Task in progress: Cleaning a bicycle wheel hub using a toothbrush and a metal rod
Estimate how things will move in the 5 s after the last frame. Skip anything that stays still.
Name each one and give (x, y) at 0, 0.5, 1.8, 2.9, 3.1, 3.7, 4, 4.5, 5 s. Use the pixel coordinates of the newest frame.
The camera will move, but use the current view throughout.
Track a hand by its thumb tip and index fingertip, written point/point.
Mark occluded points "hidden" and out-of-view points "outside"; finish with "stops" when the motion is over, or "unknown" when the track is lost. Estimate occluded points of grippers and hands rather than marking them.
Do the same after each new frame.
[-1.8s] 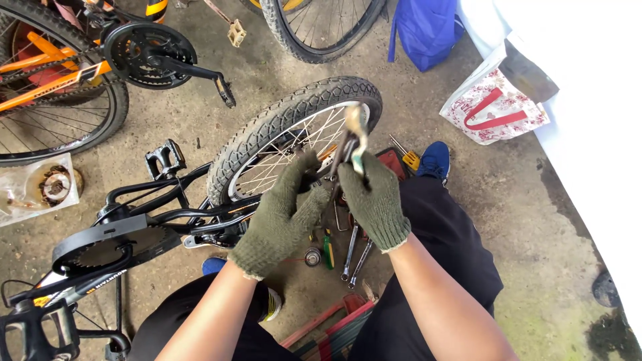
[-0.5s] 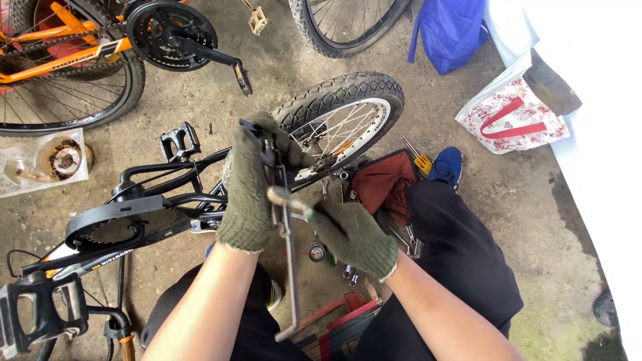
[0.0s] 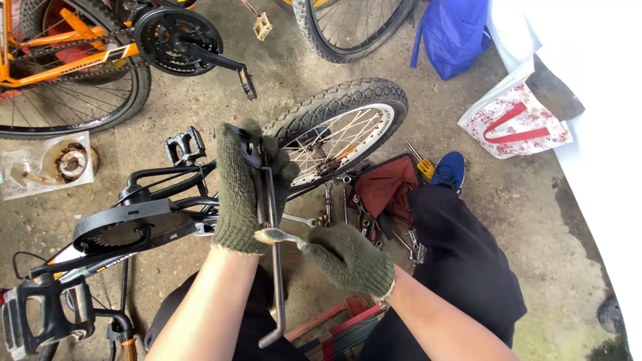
white and green toothbrush: (295, 240) (297, 224) (312, 267) (307, 221) (320, 258) (362, 202) (354, 202) (404, 174) (400, 197)
metal kickstand rod: (272, 223) (260, 233) (260, 217) (272, 216) (256, 209) (269, 206) (340, 212) (388, 202) (394, 209)
left hand: (270, 137)/(275, 124) (239, 131)/(248, 129) (241, 110)/(239, 127) (232, 113)/(233, 122) (218, 105)/(212, 113) (232, 113)/(222, 114) (352, 177)/(338, 159) (390, 157)/(377, 118) (388, 185)/(392, 168)
right hand: (298, 245)/(305, 248) (303, 236)/(318, 250) (329, 266)/(332, 270) (322, 236)/(318, 234) (341, 264)/(334, 275) (367, 230)/(356, 209) (337, 219)/(338, 220) (381, 187)/(385, 200) (389, 207)/(389, 220)

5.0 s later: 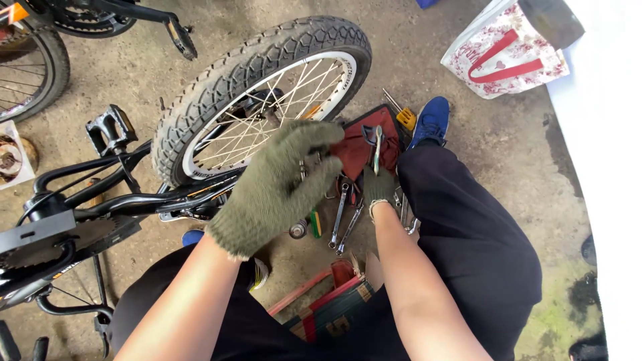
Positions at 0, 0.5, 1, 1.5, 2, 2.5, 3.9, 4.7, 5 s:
white and green toothbrush: (377, 152) (380, 162) (381, 156) (327, 174) (307, 166) (316, 161) (363, 148) (322, 149) (318, 149)
small dark axle nut: hidden hidden hidden hidden hidden hidden (304, 153) (288, 133) (280, 133)
left hand: (332, 163)/(338, 137) (314, 172)/(324, 148) (294, 156)/(307, 137) (287, 158)/(300, 142) (240, 175)/(258, 168) (236, 177)/(252, 168) (315, 169)/(309, 127) (293, 146)/(296, 117) (290, 148)/(289, 116)
right hand: (365, 165)/(367, 178) (370, 176)/(374, 185) (375, 167)/(374, 175) (332, 177)/(330, 173) (302, 175)/(302, 170) (308, 175)/(310, 176) (363, 165)/(350, 175) (330, 204)/(320, 183) (333, 202)/(324, 187)

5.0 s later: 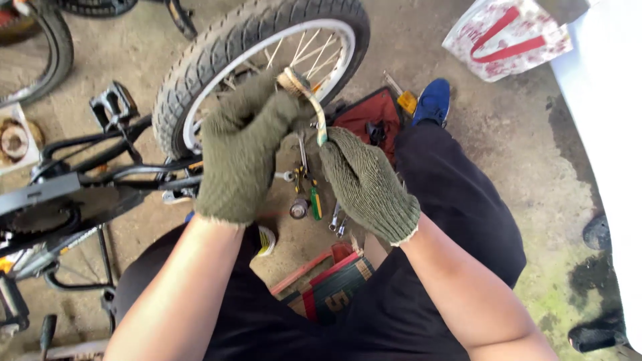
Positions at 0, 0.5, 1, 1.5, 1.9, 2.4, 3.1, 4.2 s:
white and green toothbrush: (319, 112) (321, 109) (311, 118) (318, 120) (309, 136) (313, 130) (307, 145) (306, 124)
small dark axle nut: (282, 85) (285, 83) (274, 84) (282, 91) (270, 105) (274, 99) (268, 114) (272, 91)
left hand: (291, 96)/(291, 71) (294, 88)/(290, 67) (284, 86)/(290, 62) (291, 102)/(299, 102) (286, 117)/(292, 90) (275, 119)/(285, 81) (282, 131)/(291, 96) (287, 102)/(291, 77)
right hand: (332, 165)/(324, 150) (327, 154)/(321, 140) (320, 160)/(315, 151) (321, 163)/(316, 156) (314, 178)/(312, 166) (317, 168)/(308, 162) (312, 180)/(313, 175) (310, 161)/(308, 169)

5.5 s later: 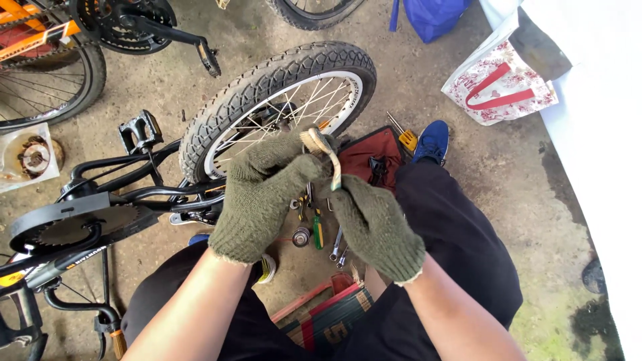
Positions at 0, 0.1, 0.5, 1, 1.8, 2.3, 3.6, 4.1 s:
white and green toothbrush: (334, 162) (327, 174) (326, 174) (345, 158) (362, 181) (366, 178) (323, 171) (315, 168)
small dark axle nut: (307, 144) (291, 137) (294, 149) (312, 157) (336, 166) (316, 151) (294, 142) (286, 124)
left hand: (316, 155)/(318, 146) (303, 150)/(303, 125) (301, 159)/(309, 138) (278, 153)/(290, 119) (353, 176)/(355, 152) (318, 164)/(325, 138) (294, 150)/(308, 136) (296, 142)/(299, 119)
right hand: (335, 196)/(328, 193) (332, 202)/(326, 198) (325, 203)/(320, 195) (340, 190)/(330, 186) (351, 176)/(354, 157) (358, 185)/(357, 182) (325, 206)/(325, 196) (319, 200)/(308, 199)

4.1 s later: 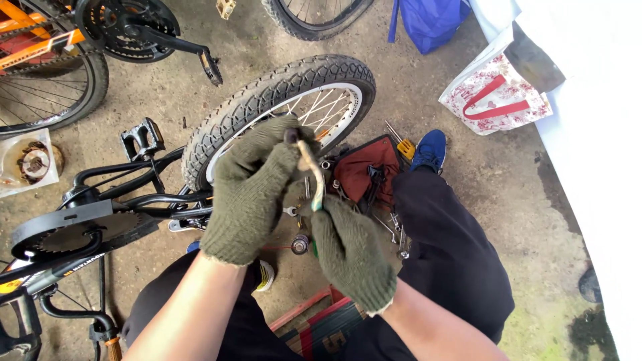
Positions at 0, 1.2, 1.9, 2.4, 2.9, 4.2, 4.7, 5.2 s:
white and green toothbrush: (319, 178) (325, 168) (322, 177) (325, 168) (328, 165) (317, 175) (313, 178) (322, 166)
small dark axle nut: (292, 135) (297, 139) (300, 143) (300, 144) (305, 146) (288, 147) (291, 146) (299, 147)
left hand: (302, 153)/(304, 130) (294, 149)/(304, 135) (304, 153)/(312, 133) (299, 151)/(311, 138) (305, 150)/(316, 140) (292, 156)/(301, 139) (297, 156)/(304, 137) (300, 154)/(312, 140)

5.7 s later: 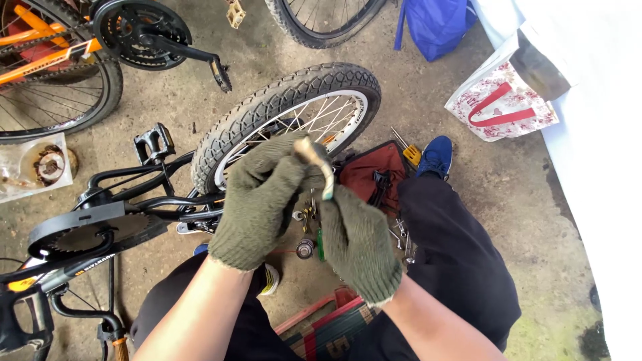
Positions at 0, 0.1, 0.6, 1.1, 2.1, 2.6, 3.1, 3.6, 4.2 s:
white and green toothbrush: (327, 172) (328, 171) (326, 175) (323, 187) (322, 176) (322, 174) (325, 174) (328, 168) (327, 167)
small dark axle nut: (300, 151) (304, 152) (303, 157) (302, 152) (297, 143) (298, 139) (303, 145) (306, 145) (309, 142)
left hand: (297, 160)/(312, 148) (301, 159)/(314, 141) (308, 157)/(320, 172) (302, 159)/(313, 161) (298, 149)/(312, 134) (289, 144)/(304, 127) (298, 152)/(300, 137) (303, 153)/(306, 137) (296, 146)/(299, 136)
right hand: (323, 210)/(318, 208) (324, 215)/(323, 210) (322, 211)/(319, 209) (317, 225)/(320, 210) (321, 210)/(320, 186) (320, 219)/(320, 209) (322, 219)/(321, 209) (322, 211)/(326, 200) (322, 214)/(324, 205)

